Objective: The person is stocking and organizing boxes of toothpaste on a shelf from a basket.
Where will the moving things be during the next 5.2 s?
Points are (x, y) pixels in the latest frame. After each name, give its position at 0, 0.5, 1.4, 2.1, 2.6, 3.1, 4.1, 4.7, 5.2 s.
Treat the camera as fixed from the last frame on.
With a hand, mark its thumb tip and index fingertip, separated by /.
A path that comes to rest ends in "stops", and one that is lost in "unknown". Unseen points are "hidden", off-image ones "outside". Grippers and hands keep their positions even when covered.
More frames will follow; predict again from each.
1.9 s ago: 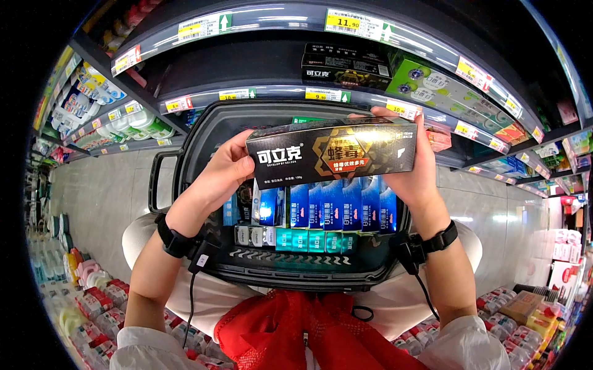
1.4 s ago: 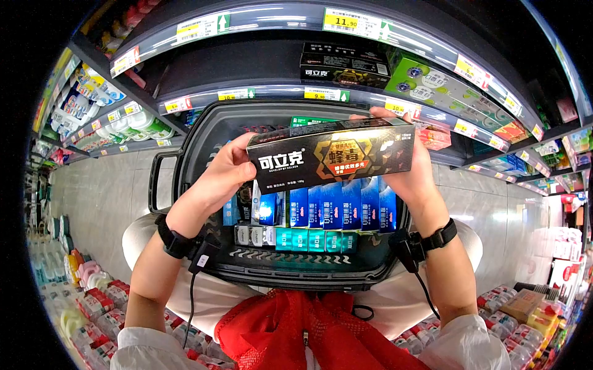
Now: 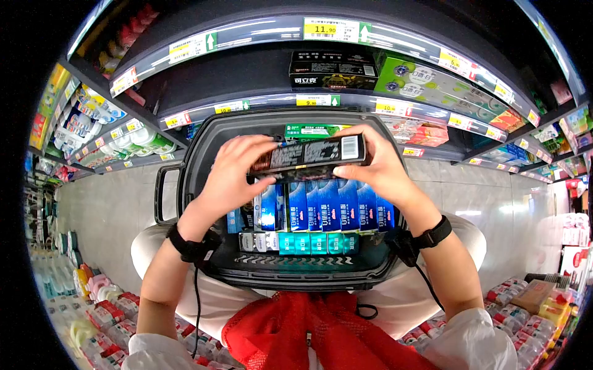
black and gold toothpaste box: (309, 155) (330, 94) (338, 62) (336, 58) (339, 55) (335, 53) (331, 48) stops
black and gold toothpaste box: (247, 213) (247, 213) (247, 213) hidden hidden hidden (243, 200) (248, 136) (327, 145)
left hand: (267, 176)/(273, 141) (298, 109)/(306, 78) (321, 75)/(326, 52) (334, 73)/(328, 36) (357, 66)/(348, 39) (296, 36)/(298, 40) (245, 188)/(253, 164) (189, 108)/(208, 109) (271, 160)/(277, 145)
right hand: (336, 171)/(338, 136) (389, 133)/(394, 97) (417, 136)/(414, 108) (397, 131)/(393, 105) (390, 127)/(386, 103) (379, 136)/(379, 111) (347, 137)/(344, 120) (344, 136)/(337, 126) (380, 119)/(369, 113)

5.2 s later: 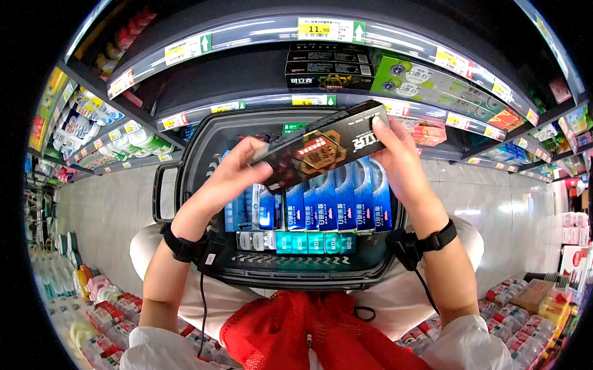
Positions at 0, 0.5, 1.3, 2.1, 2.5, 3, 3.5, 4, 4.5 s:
black and gold toothpaste box: (321, 146) (275, 154) (312, 132) (301, 150) (309, 140) (308, 59) (337, 61) (336, 60) (332, 61)
left hand: (267, 161)/(273, 145) (282, 173)/(279, 153) (265, 165)/(250, 114) (266, 176)/(255, 132) (254, 141)/(261, 134) (256, 66)/(259, 60) (291, 63)/(286, 55) (293, 62)/(285, 53) (292, 84)/(286, 64)
right hand: (376, 118)/(365, 113) (318, 156)/(315, 141) (384, 108)/(365, 103) (359, 114)/(344, 121) (364, 112)/(350, 118) (395, 110)/(379, 112) (400, 108)/(381, 110) stops

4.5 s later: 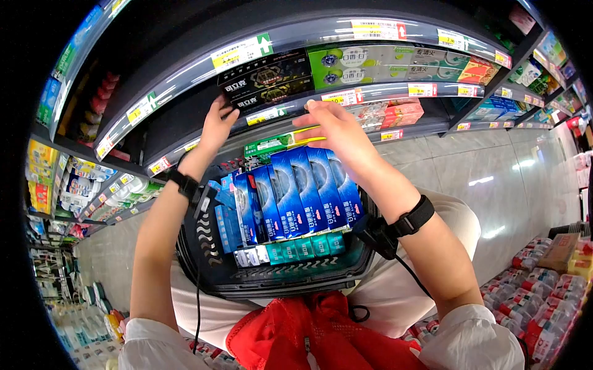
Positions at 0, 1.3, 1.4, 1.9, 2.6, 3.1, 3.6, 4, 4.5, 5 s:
black shopping basket: (276, 213) (276, 212) (277, 210) (270, 212) (240, 223) (234, 229) stops
blue White Now toothpaste box: (287, 194) (287, 194) (287, 194) (287, 194) (287, 194) (287, 194) (287, 194) (241, 213) (239, 215) (211, 221)
left hand: (238, 109)/(229, 93) (214, 225)/(213, 209) (206, 223)/(203, 208) (186, 229)/(188, 216) (162, 241)/(166, 234) (161, 250)/(162, 239) (187, 242)/(191, 227) unknown
right hand: (309, 101)/(304, 108) (329, 135)/(340, 130) (326, 136)/(337, 128) (328, 141)/(340, 127) (274, 169)/(295, 147) (248, 174)/(281, 151) (215, 215)/(228, 196) (223, 225)/(236, 212) (219, 232)/(238, 224) (187, 220)/(197, 217)

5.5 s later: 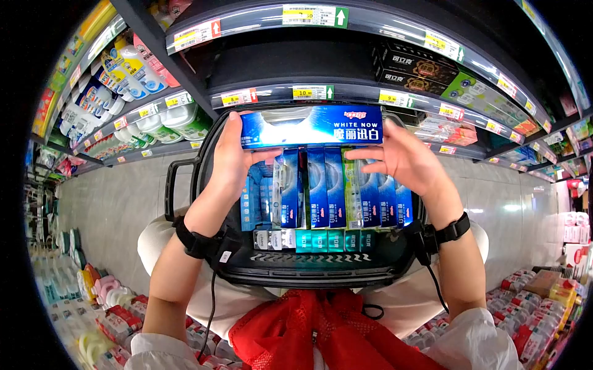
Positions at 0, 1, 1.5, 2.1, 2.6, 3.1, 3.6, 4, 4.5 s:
blue White Now toothpaste box: (311, 127) (308, 149) (311, 171) (313, 170) (313, 170) (313, 170) (312, 170) (310, 164) (296, 181)
left hand: (237, 108)/(261, 112) (247, 134)/(253, 120) (228, 125)/(257, 133) (231, 125)/(259, 134) (231, 125)/(258, 133) (232, 127)/(260, 131) (233, 128)/(258, 132) (246, 129)/(258, 129) (278, 205)/(282, 165)
right hand: (391, 112)/(357, 121) (394, 154)/(353, 141) (382, 219)/(340, 178) (386, 220)/(339, 175) (382, 217)/(342, 170) (383, 216)/(341, 170) (383, 218)/(340, 173) (379, 197)/(342, 160) (338, 173)/(328, 164)

